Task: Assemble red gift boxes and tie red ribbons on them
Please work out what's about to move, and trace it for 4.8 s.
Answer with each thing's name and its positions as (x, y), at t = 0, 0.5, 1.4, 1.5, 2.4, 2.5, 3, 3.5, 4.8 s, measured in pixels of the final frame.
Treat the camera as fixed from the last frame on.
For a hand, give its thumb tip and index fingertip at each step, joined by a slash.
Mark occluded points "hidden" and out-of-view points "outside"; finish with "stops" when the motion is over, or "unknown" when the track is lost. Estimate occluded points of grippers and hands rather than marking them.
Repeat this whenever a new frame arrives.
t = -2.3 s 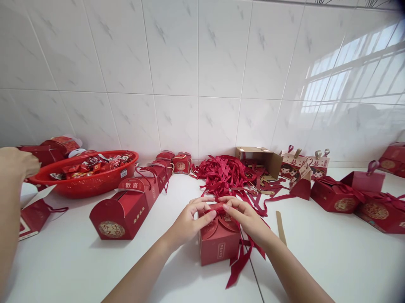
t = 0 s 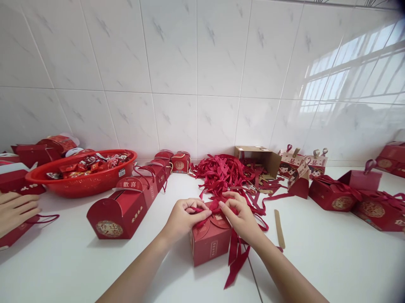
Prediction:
red gift box with ribbon bow: (211, 236) (211, 235) (210, 233) (210, 230) (308, 189) (310, 188) (316, 190) stops
red gift box with rounded flaps: (116, 216) (116, 216) (116, 216) (116, 216) (116, 216) (116, 216) (116, 216) (116, 216) (193, 208)
left hand: (213, 211)/(208, 215) (212, 211)/(206, 215) (190, 187)/(195, 196) (188, 186)/(192, 193) (195, 195)/(190, 197) (196, 197)/(191, 197) (192, 197)/(185, 193) (169, 189)/(160, 176) (198, 203)/(194, 190)
right hand: (220, 203)/(226, 217) (222, 201)/(227, 218) (223, 248)/(209, 210) (222, 239)/(212, 205) (294, 187)/(331, 195) (295, 187)/(334, 196) (303, 192)/(341, 197) (285, 189)/(311, 177) (260, 204)/(256, 201)

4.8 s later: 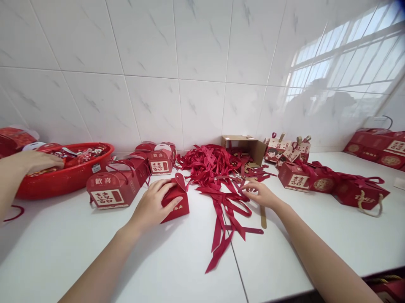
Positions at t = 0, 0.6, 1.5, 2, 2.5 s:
red gift box with rounded flaps: (173, 202) (182, 201) (182, 202) (190, 195) hidden
red satin ribbon: hidden hidden (235, 196) (242, 159) (211, 172)
left hand: (180, 197)/(176, 183) (185, 201)/(186, 189) (185, 200)/(186, 189) (192, 192)/(191, 177) unknown
right hand: (243, 192)/(241, 190) (247, 186)/(250, 189) (238, 194)/(233, 189) (238, 145)/(236, 151) (207, 167)/(214, 172)

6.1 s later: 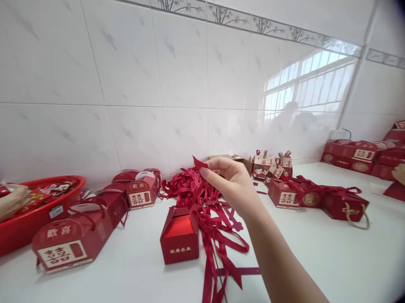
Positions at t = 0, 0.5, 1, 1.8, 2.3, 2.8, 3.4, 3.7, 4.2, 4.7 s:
red gift box with rounded flaps: (180, 237) (180, 237) (180, 237) (186, 237) (190, 240) stops
red satin ribbon: (202, 175) (203, 176) (198, 180) (198, 217) (202, 230) (201, 229) (194, 229) (191, 227) (190, 227) (175, 203)
right hand: (201, 170)/(200, 173) (201, 172)/(200, 176) (199, 174)/(198, 178) (184, 197)/(186, 203) (180, 213)/(181, 218) (178, 211)/(178, 216) (173, 212)/(178, 218) (173, 213)/(176, 212) (173, 215)/(168, 215) (179, 196)/(181, 193)

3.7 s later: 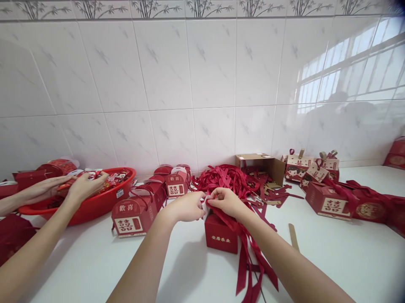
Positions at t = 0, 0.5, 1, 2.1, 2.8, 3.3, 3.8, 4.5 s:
red gift box with rounded flaps: (221, 231) (221, 233) (221, 233) (221, 233) (221, 243) (222, 274) (226, 293) outside
red satin ribbon: (225, 217) (224, 216) (210, 193) (222, 230) (222, 236) (221, 252) (222, 270) (223, 271)
left hand: (203, 214)/(210, 205) (201, 205)/(208, 203) (188, 177)/(189, 178) (203, 238)/(199, 241) (211, 239)/(195, 248) (213, 255)/(194, 262) (208, 265)/(197, 282) (213, 262)/(193, 281)
right hand: (208, 203)/(210, 202) (208, 204)/(203, 204) (214, 188)/(215, 185) (242, 243)/(237, 235) (238, 229)/(248, 247) (237, 250)/(260, 258) (238, 268)/(260, 279) (240, 268)/(257, 279)

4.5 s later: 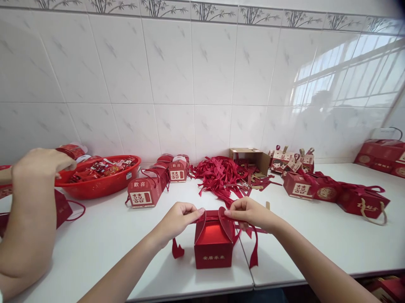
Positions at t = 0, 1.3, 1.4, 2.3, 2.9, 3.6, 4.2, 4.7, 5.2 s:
red satin ribbon: (214, 216) (213, 225) (213, 224) (214, 224) (213, 224) (214, 221) (211, 216) stops
left hand: (208, 210)/(195, 222) (195, 220)/(184, 235) (194, 221)/(183, 236) (189, 226)/(176, 241) (186, 225)/(170, 240) (168, 230)/(153, 244) (159, 227)/(152, 231) (195, 253)/(197, 246) (160, 215)/(163, 208)
right hand: (225, 214)/(235, 222) (231, 223)/(243, 235) (234, 221)/(241, 236) (248, 239)/(242, 242) (251, 235)/(245, 237) (272, 230)/(267, 234) (281, 215)/(270, 207) (240, 247)/(227, 235) (252, 209)/(253, 211)

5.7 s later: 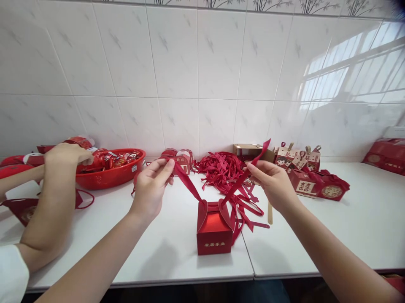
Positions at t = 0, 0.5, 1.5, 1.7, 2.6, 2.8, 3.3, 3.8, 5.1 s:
red satin ribbon: (213, 203) (214, 203) (213, 162) (208, 173) (213, 210) (212, 210) (215, 212) (215, 212) (216, 216)
left hand: (176, 161)/(174, 164) (198, 138)/(195, 136) (216, 165)/(212, 157) (207, 163)/(206, 160) (156, 212)/(162, 207) (182, 208)/(181, 209) (204, 211)/(193, 214) (195, 227)/(192, 226) (212, 218)/(218, 226)
right hand: (249, 164)/(247, 167) (226, 144)/(229, 152) (224, 162)/(213, 164) (227, 173)/(212, 173) (275, 206)/(275, 212) (257, 202)/(255, 202) (227, 206)/(233, 204) (241, 209)/(243, 222) (224, 227)/(222, 227)

